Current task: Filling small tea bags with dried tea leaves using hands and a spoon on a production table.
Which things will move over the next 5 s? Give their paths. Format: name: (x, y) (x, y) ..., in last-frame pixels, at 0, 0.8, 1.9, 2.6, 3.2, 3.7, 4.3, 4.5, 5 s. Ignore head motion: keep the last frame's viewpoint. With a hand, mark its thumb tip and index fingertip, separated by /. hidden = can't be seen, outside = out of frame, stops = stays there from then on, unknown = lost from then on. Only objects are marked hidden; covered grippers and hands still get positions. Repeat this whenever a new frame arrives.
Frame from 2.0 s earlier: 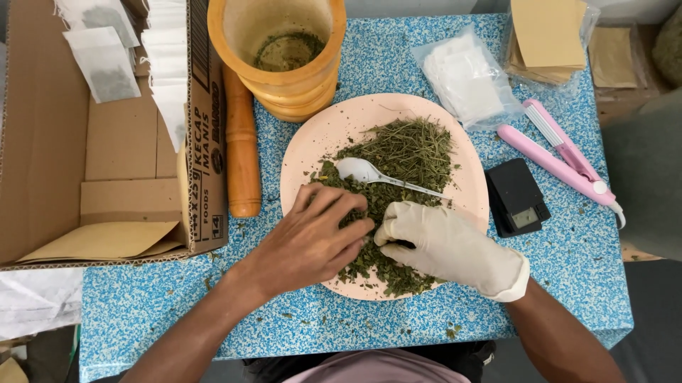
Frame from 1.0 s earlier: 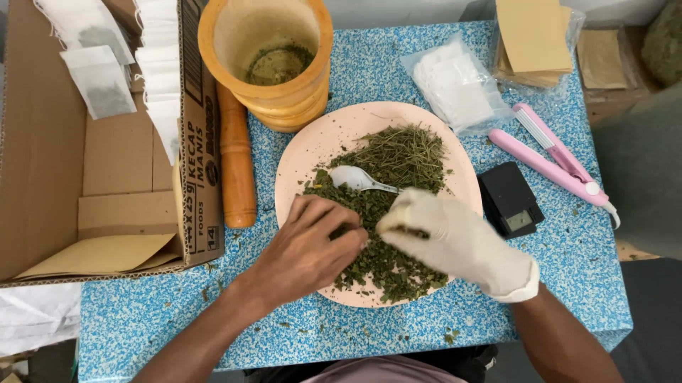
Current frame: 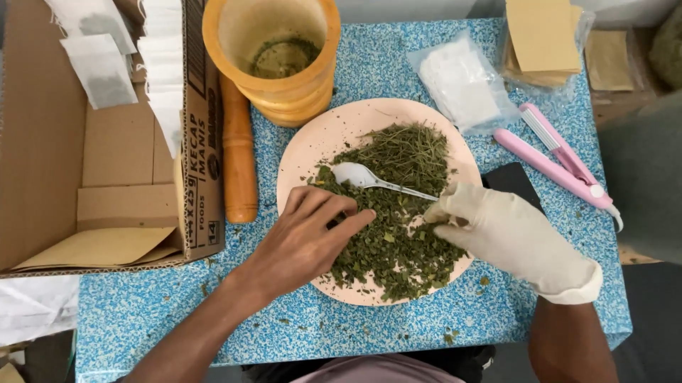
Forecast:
pile of dried green tea leaves: (382, 236) (377, 235) (377, 235) (389, 234) (391, 233) (376, 227) stops
left hand: (343, 223)/(370, 217) (369, 241)/(367, 226) (365, 238)/(359, 239) (361, 236)/(359, 235) (364, 237)/(364, 233) (388, 303)/(406, 281) (371, 270)/(380, 262) (370, 266)/(376, 265) (370, 262)/(376, 259)
right hand: (441, 234)/(431, 221) (392, 233)/(393, 229) (388, 232)/(385, 233) (418, 191)/(423, 188) (438, 236)/(429, 215) (441, 245)/(434, 228) (405, 265)/(411, 259) (400, 259)/(410, 256) (391, 256)/(395, 253)

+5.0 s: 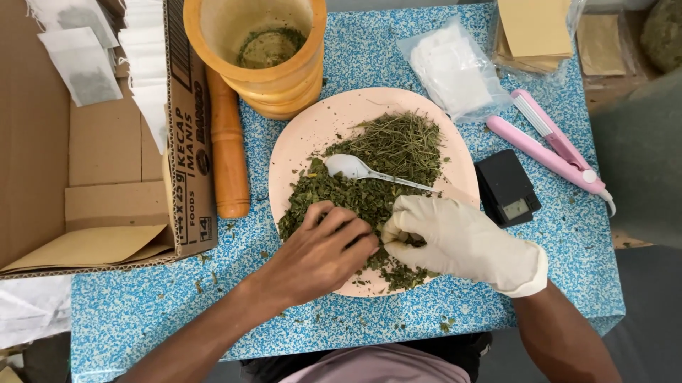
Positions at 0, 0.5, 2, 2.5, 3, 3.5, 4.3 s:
left hand: (364, 253)/(370, 251) (363, 241)/(365, 237) (351, 233)/(370, 229) (373, 247)/(374, 232) (365, 234)/(364, 233) (367, 233)/(362, 230) (364, 225)/(362, 219)
right hand: (385, 247)/(390, 243) (382, 229)/(375, 228) (428, 232)/(434, 233) (394, 240)/(398, 236) (390, 236)/(392, 231) (387, 231)/(390, 232) (433, 177)/(430, 182)

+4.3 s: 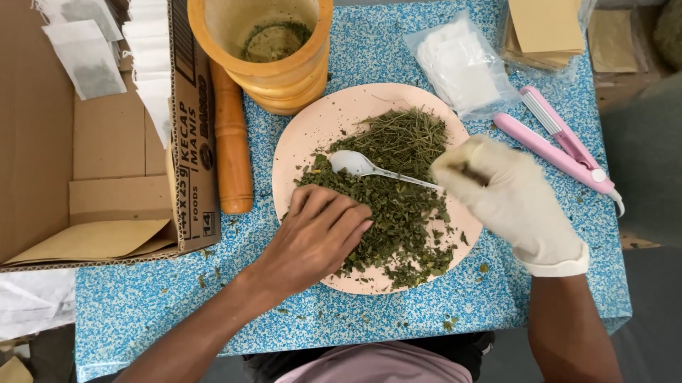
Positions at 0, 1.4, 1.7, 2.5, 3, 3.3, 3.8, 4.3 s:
left hand: (367, 223)/(366, 216) (352, 222)/(362, 222) (359, 236)/(367, 233) (372, 242)/(378, 229) (369, 245)/(357, 248) (363, 240)/(366, 235) stops
right hand: (438, 175)/(434, 180) (408, 238)/(402, 218) (395, 230)/(395, 219) (388, 226)/(375, 224) (392, 219)/(380, 219) (389, 219)/(376, 221) (388, 222)/(375, 221) (388, 226)/(372, 221)

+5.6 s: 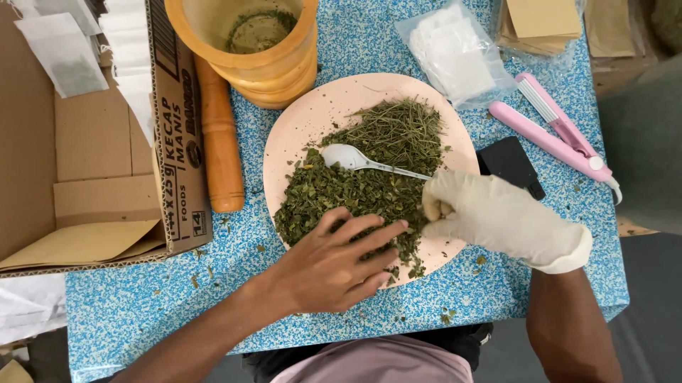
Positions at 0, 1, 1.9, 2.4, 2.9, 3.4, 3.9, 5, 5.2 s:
left hand: (386, 279)/(393, 256) (367, 245)/(368, 218) (351, 221)/(359, 225) (358, 234)/(366, 231) (359, 240)/(371, 239) (361, 241)/(365, 240) (361, 237)/(365, 234) (340, 214)/(356, 211) (336, 211)/(357, 201)
right hand: (435, 229)/(441, 226) (410, 221)/(415, 211) (415, 211)/(411, 208) (409, 234)/(427, 225) (388, 236)/(406, 234) (388, 234)/(392, 234) (444, 147)/(446, 146) (392, 208)/(386, 194) (401, 204)/(386, 190)

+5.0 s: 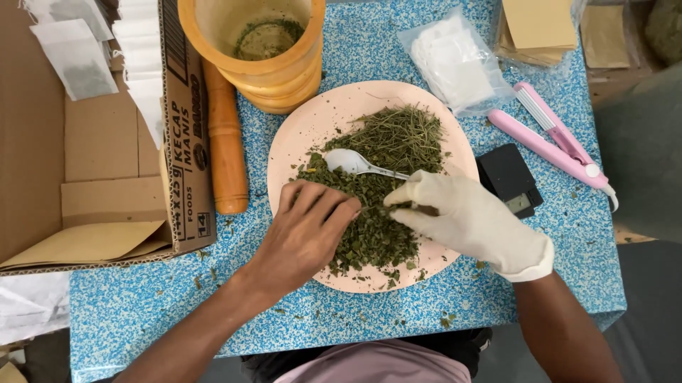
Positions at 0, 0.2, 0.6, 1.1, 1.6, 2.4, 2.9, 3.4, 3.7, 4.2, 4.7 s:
left hand: (343, 217)/(359, 214) (339, 214)/(360, 204) (344, 218)/(358, 212) (356, 225)/(362, 215) (354, 229)/(364, 226) (318, 183)/(319, 173) (348, 211)/(357, 200) (329, 192)/(339, 182) (333, 196)/(341, 188) (343, 214)/(345, 200) (331, 206)/(336, 198)
right hand: (395, 212)/(388, 198) (403, 208)/(389, 194) (387, 209)/(385, 204) (381, 217)/(380, 213) (376, 228)/(376, 214) (426, 137)/(429, 132) (377, 200)/(372, 185) (397, 211)/(383, 191) (406, 215)/(390, 197) (410, 220)/(392, 209) (400, 201)/(395, 199)

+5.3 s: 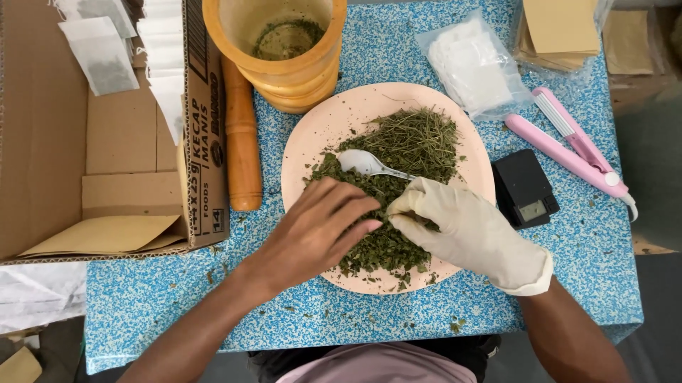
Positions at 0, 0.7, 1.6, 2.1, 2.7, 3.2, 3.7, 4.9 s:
left hand: (376, 230)/(378, 205) (382, 234)/(375, 218) (374, 224)/(367, 220) (359, 210)/(358, 199) (330, 220)/(335, 219) (338, 222)/(340, 211) (339, 211)/(342, 216) (339, 190)/(341, 190)
right hand: (394, 219)/(393, 218) (393, 226)/(395, 224) (396, 222)/(388, 206) (434, 164)/(430, 168) (447, 157)/(445, 137) (421, 179)/(412, 163) (384, 212)/(378, 199) (364, 248)/(353, 213)

